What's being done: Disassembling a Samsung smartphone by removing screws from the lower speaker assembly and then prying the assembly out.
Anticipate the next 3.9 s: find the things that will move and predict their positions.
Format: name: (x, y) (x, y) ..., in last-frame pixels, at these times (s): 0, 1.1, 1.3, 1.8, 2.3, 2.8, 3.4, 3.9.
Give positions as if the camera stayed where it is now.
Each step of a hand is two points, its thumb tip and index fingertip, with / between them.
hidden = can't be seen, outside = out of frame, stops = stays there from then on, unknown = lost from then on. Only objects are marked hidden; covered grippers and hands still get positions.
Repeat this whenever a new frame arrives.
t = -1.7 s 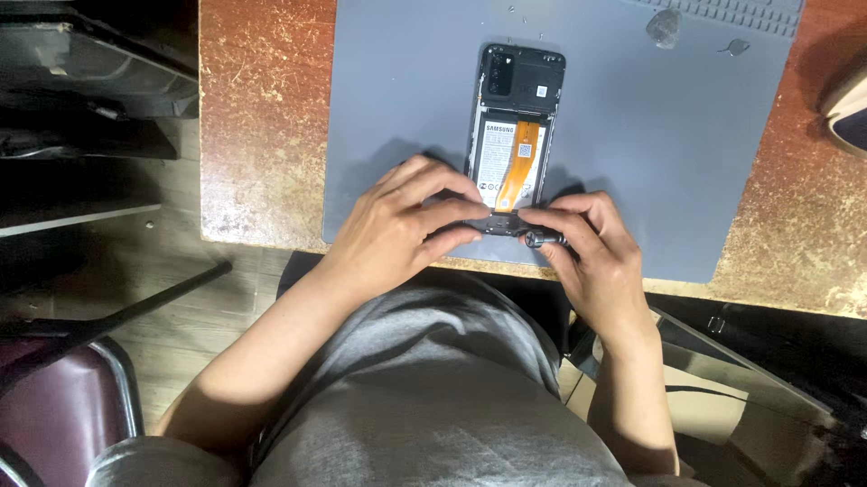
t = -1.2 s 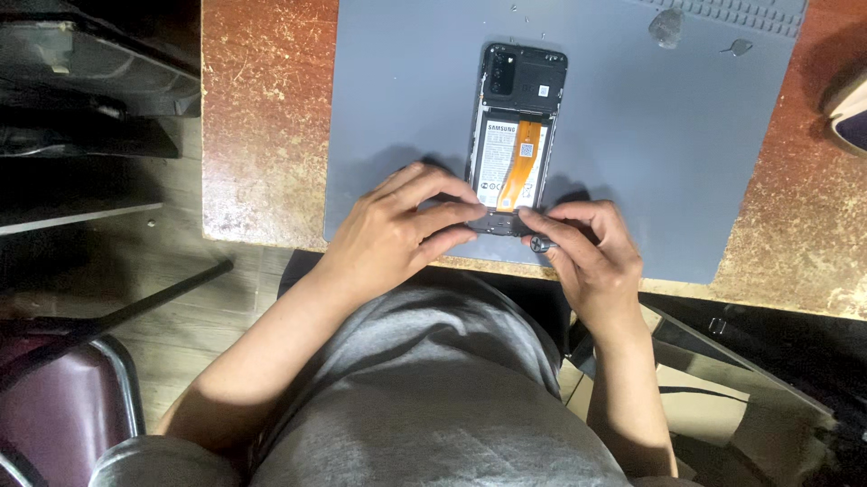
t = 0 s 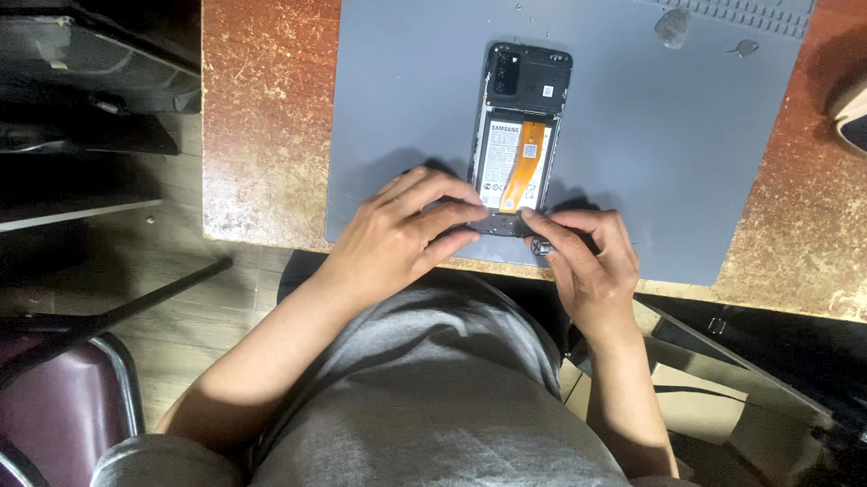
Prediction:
black precision screwdriver: (542, 248) (542, 244) (541, 244) (551, 240) (630, 260) (538, 241) (530, 243) (524, 244)
left hand: (480, 237)/(481, 213) (475, 230)/(475, 207) (477, 231)/(472, 209) (477, 229)/(469, 211) (481, 234)/(466, 209) (478, 228)/(463, 195) stops
right hand: (544, 230)/(532, 215) (544, 238)/(531, 215) (541, 237)/(529, 215) (543, 234)/(541, 210) (626, 268)/(616, 245) (547, 253)/(544, 233) (538, 255)/(537, 236) (528, 254)/(530, 233)

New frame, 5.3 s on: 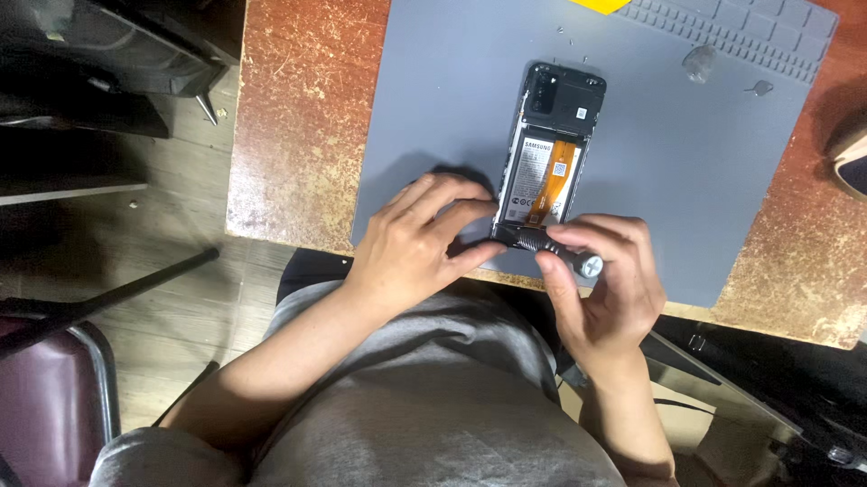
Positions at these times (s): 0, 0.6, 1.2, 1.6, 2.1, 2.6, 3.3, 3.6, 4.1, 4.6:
black precision screwdriver: (551, 249) (559, 247) (554, 251) (579, 258) (574, 251) (562, 250) (566, 249) (568, 250) (565, 255) (562, 258)
right hand: (544, 254)/(558, 234) (530, 252)/(548, 228) (532, 251)/(536, 231) (569, 257)/(554, 249) (541, 263)/(558, 223) (547, 257)/(553, 230) (545, 259)/(555, 228) (548, 258)/(556, 229) (558, 255)/(555, 231) (558, 256)/(557, 232)

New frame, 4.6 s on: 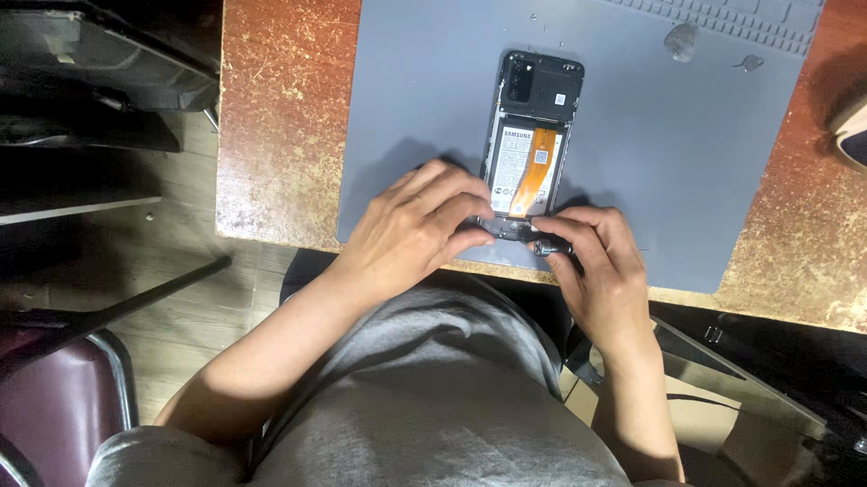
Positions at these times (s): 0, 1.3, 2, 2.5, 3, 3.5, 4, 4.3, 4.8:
left hand: (497, 238)/(479, 214) (491, 237)/(484, 214) (492, 230)/(478, 215) (493, 233)/(480, 213) (493, 237)/(482, 215) (494, 234)/(485, 216) (495, 233)/(486, 215) (490, 233)/(485, 219) (480, 226)/(480, 223)

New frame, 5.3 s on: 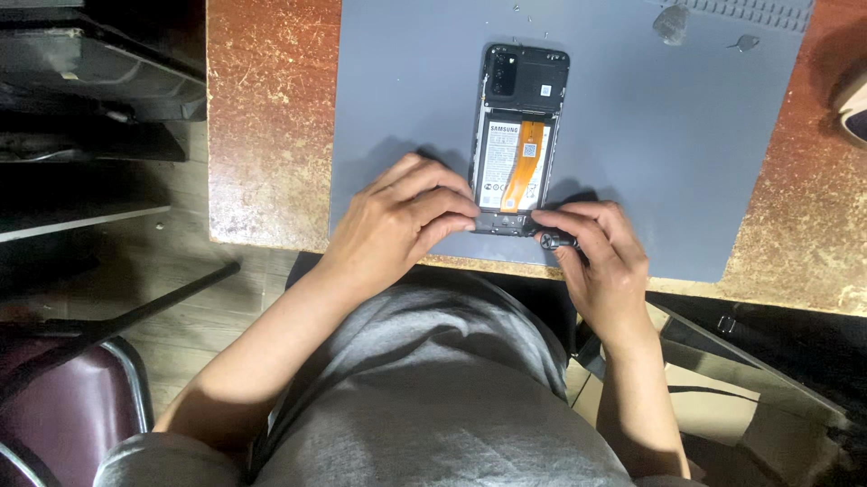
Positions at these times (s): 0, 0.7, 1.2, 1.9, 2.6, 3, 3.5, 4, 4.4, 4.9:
black precision screwdriver: (557, 239) (614, 258) (571, 258) (552, 256) (551, 257) (553, 257) (549, 256) (542, 253) (549, 241) (548, 240)
left hand: (472, 217)/(469, 216) (481, 232)/(473, 213) (478, 236)/(470, 212) stops
right hand: (542, 231)/(540, 213) (586, 244)/(582, 229) (572, 264)/(571, 247) (554, 267)/(567, 248) (552, 265)/(563, 249) (557, 265)/(566, 251) (517, 251)/(541, 236) (518, 253)/(528, 233) (528, 245)/(534, 221) (527, 245)/(535, 225)

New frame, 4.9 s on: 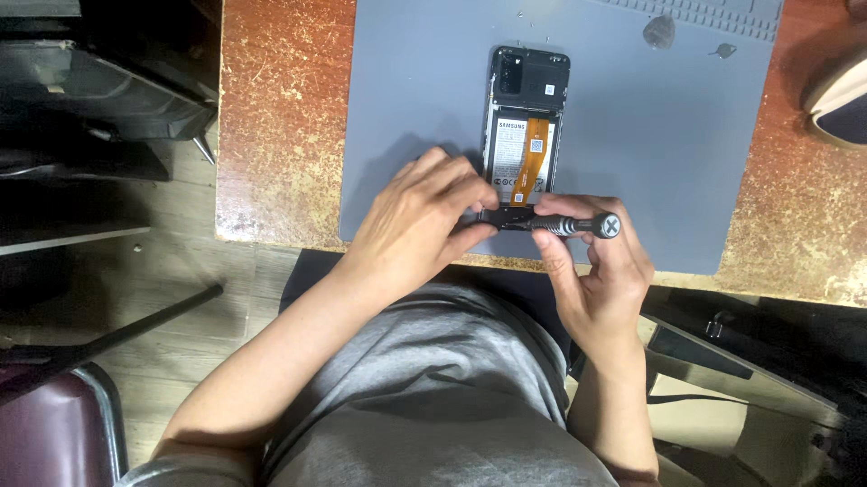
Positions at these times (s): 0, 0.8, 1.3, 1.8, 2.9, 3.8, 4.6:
black precision screwdriver: (564, 225) (564, 229) (565, 230) (567, 222) (592, 237) (587, 235) (604, 219)
right hand: (542, 231)/(549, 211) (539, 234)/(551, 208) (538, 236)/(552, 217) (546, 232)/(556, 219) (580, 244)/(577, 222) (563, 238)/(575, 212) (579, 223)/(597, 199)

